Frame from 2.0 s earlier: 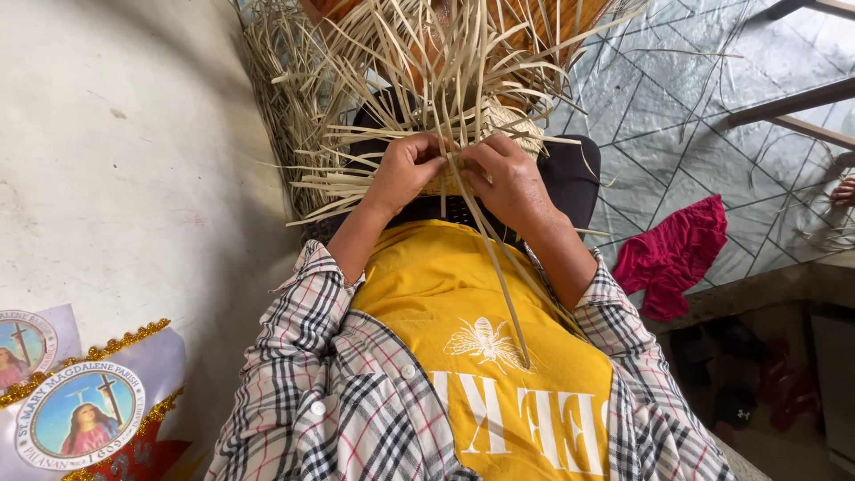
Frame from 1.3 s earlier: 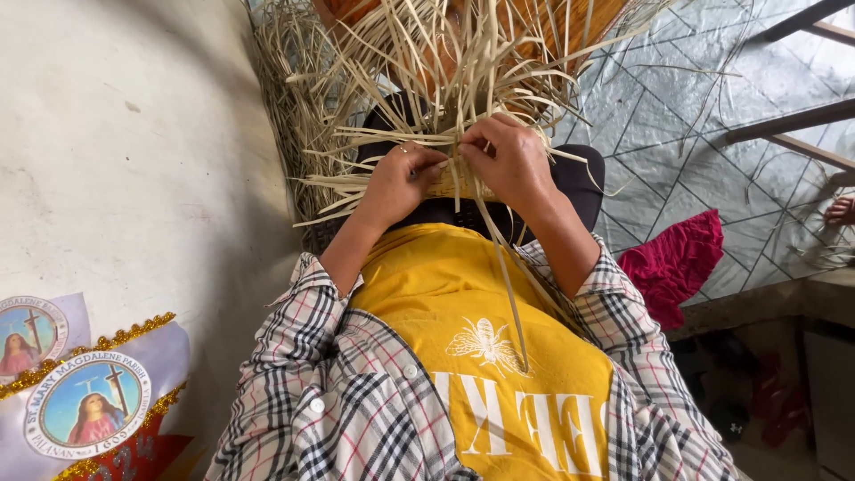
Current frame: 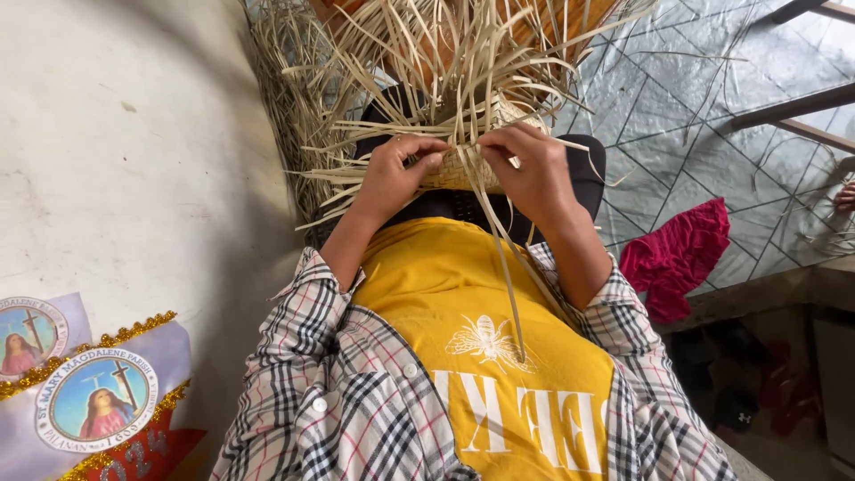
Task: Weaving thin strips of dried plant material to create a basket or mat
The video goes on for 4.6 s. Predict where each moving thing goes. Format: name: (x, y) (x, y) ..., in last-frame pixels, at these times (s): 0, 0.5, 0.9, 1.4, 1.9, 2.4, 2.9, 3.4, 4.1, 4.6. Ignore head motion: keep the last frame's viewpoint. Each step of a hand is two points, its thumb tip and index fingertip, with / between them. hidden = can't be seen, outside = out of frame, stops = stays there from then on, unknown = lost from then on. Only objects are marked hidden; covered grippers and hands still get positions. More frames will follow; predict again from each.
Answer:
partly woven straw basket with loose strips: (481, 143) (480, 141) (481, 142) (487, 139) (498, 142) (491, 141) (501, 136) (503, 133) (514, 138) (508, 140)
left hand: (441, 157)/(445, 146) (444, 156)/(444, 150) (367, 152)/(373, 147) (435, 142)/(442, 133) (361, 70)/(360, 67) (459, 148)/(455, 147) (466, 157)/(462, 153) (465, 137)/(469, 154) (506, 153)/(517, 149) (484, 105)/(481, 98)
right hand: (485, 145)/(480, 137) (455, 158)/(451, 141) (458, 154)/(453, 146) (451, 147)/(451, 142) (451, 158)/(449, 149) (462, 137)/(459, 133) (477, 195)/(479, 192) (537, 149)/(538, 152) (498, 131)/(491, 128) (496, 143)/(488, 142)

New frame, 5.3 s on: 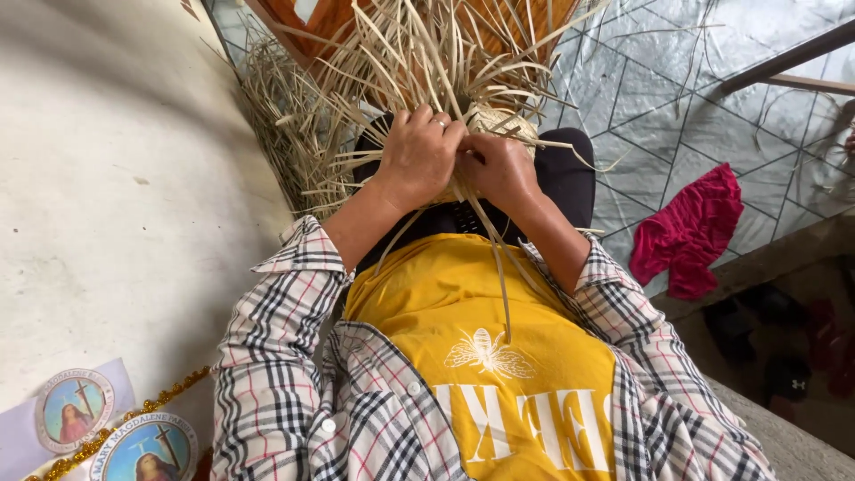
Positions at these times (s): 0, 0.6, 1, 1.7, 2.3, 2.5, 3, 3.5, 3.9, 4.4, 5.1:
partly woven straw basket with loose strips: (472, 151) (474, 153) (471, 154) (473, 150) (461, 154) (463, 158) (463, 162) (459, 163) (456, 158) (455, 161) (460, 154)
left hand: (449, 140)/(452, 134) (404, 89)/(394, 85) outside/(380, 14) (409, 58)/(398, 72) (438, 160)/(424, 166) (455, 158)/(433, 184) (447, 180)/(449, 166) (445, 177)/(448, 180) (438, 165)/(446, 176) (448, 156)/(440, 180) (426, 152)/(434, 146)
right hand: (466, 158)/(462, 148) (461, 159)/(460, 158) (457, 161)/(455, 164) (459, 161)/(455, 164) (455, 153)/(454, 152) (460, 160)/(457, 150) (439, 145)/(441, 138) (429, 78)/(425, 76) (433, 162)/(439, 158) (433, 54)/(437, 65) (441, 145)/(434, 135)

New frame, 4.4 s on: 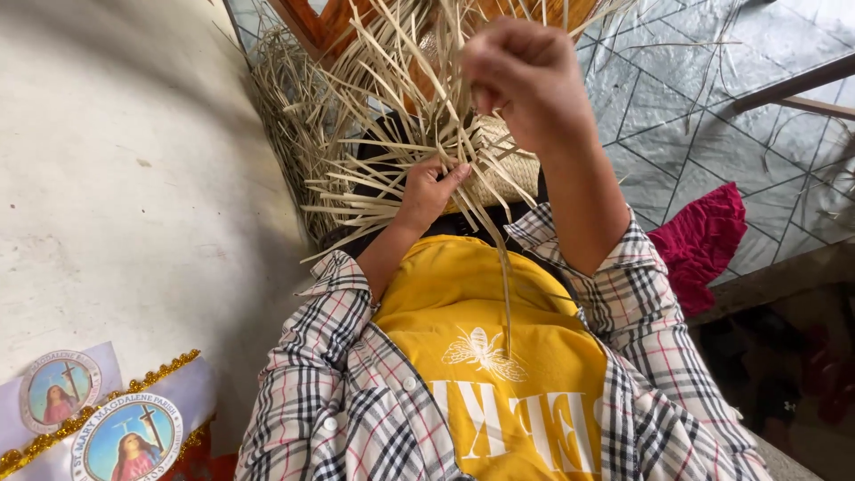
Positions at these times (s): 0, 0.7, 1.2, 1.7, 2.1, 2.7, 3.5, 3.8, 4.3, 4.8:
partly woven straw basket with loose strips: (478, 160) (483, 154) (483, 155) (489, 155) (486, 155) (488, 158) (486, 158) (484, 156) (495, 149) (506, 145)
left hand: (470, 155)/(460, 178) (449, 149)/(458, 144) (449, 119)/(449, 121) (434, 129)/(441, 138) (447, 138)/(450, 138) (438, 137)/(433, 140) outside/(343, 23) (459, 103)/(453, 108) (470, 109)/(467, 116) (439, 99)/(432, 95)
right hand: (468, 51)/(471, 62) (463, 143)/(457, 133) (458, 158)/(455, 151) (456, 152)/(464, 157) (457, 167)/(456, 174) (454, 167)/(453, 175) (449, 175)/(448, 184) (453, 183)/(450, 159) (479, 149)/(471, 153) (482, 148)/(473, 148)

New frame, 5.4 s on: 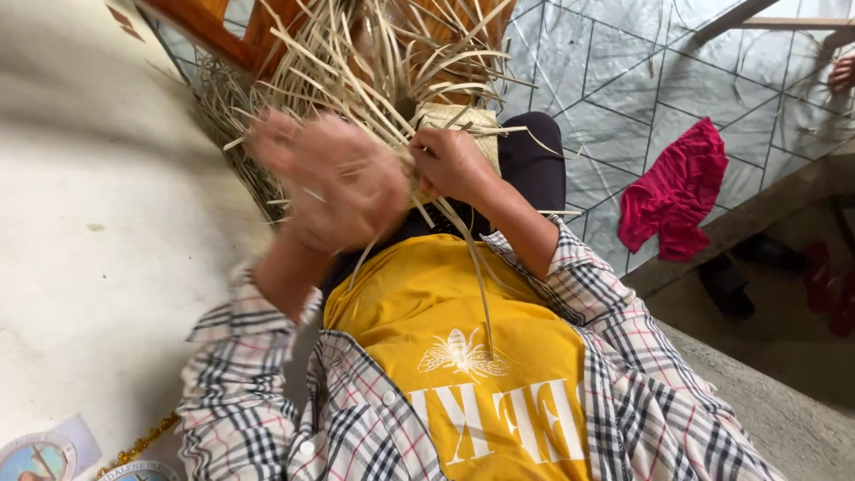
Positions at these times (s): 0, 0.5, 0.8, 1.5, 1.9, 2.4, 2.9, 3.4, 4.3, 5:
partly woven straw basket with loose strips: (437, 150) (428, 161) (427, 162) (420, 171) (418, 167) (419, 170) (415, 172) (415, 171) (417, 172) (408, 178)
left hand: (326, 124)/(376, 167) (391, 151)/(397, 144) (372, 118)/(372, 117) (383, 186)/(379, 181) (398, 169)/(399, 183) (395, 172)/(397, 194) (398, 189)/(398, 198) (404, 186)/(406, 177) (404, 177)/(398, 172) (404, 176)/(385, 219)
right hand: (416, 154)/(411, 160) (412, 167)/(405, 167) (408, 173)/(405, 178) (415, 144)/(406, 140) (406, 168)/(402, 161) (400, 168)/(404, 163) (438, 143)/(436, 139) (430, 147)/(432, 129) (511, 68)/(500, 77) (407, 167)/(404, 151)

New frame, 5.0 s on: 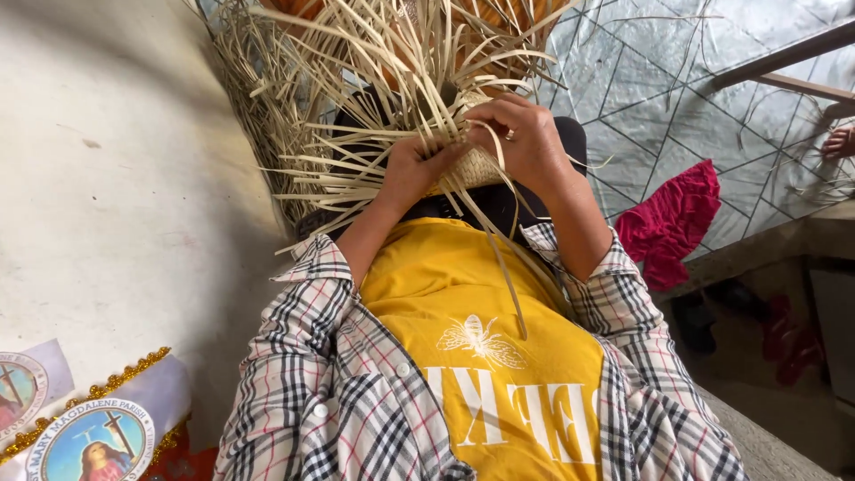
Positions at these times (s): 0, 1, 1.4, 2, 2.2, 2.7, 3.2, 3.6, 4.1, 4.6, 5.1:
left hand: (463, 139)/(432, 180) (458, 125)/(447, 162) (460, 128)/(448, 162) (463, 126)/(462, 122) (447, 97)/(426, 145) (435, 140)/(440, 154) (434, 152)/(436, 158) (423, 146)/(434, 154) (423, 159)/(433, 145) (430, 164)/(436, 158) (436, 166)/(438, 160)
right hand: (465, 132)/(467, 115) (591, 258)/(580, 261) (477, 162)/(476, 178) (534, 225)/(537, 239) (562, 249)/(564, 261) (544, 151)/(531, 140) (473, 169)/(472, 167) (470, 191)/(481, 195) (470, 182)/(479, 182) (487, 155)/(486, 155) (507, 122)/(506, 126)

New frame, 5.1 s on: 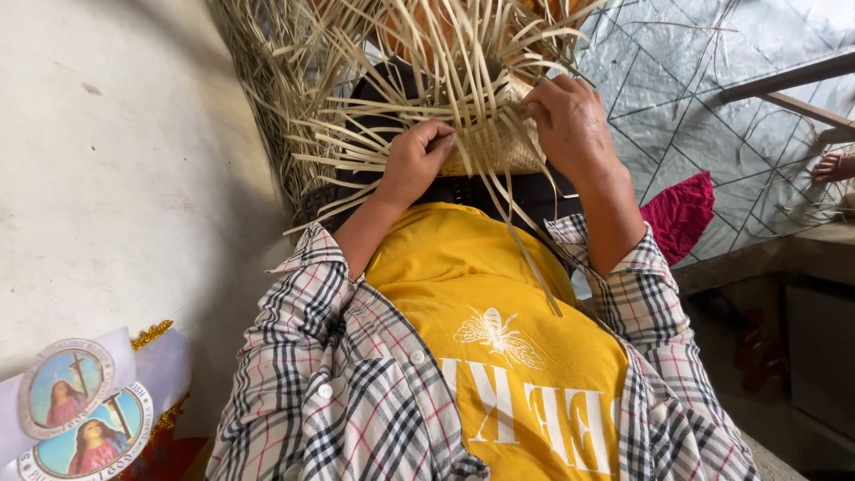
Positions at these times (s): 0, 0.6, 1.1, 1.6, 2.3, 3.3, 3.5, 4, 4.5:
partly woven straw basket with loose strips: (490, 126) (482, 130) (481, 126) (491, 117) (490, 102) (493, 97) stops
left hand: (453, 144)/(455, 138) (415, 151)/(413, 152) (386, 160)/(363, 107) (434, 145)/(434, 114) (439, 141)/(442, 132) (446, 149)/(435, 134) stops
right hand: (532, 105)/(530, 109) (539, 102)/(536, 99) (528, 99)/(537, 74) (473, 176)/(496, 139) (500, 149)/(509, 131) (489, 131)/(498, 105) (489, 125)/(499, 101) (484, 128)/(497, 106) (484, 133)/(493, 109)

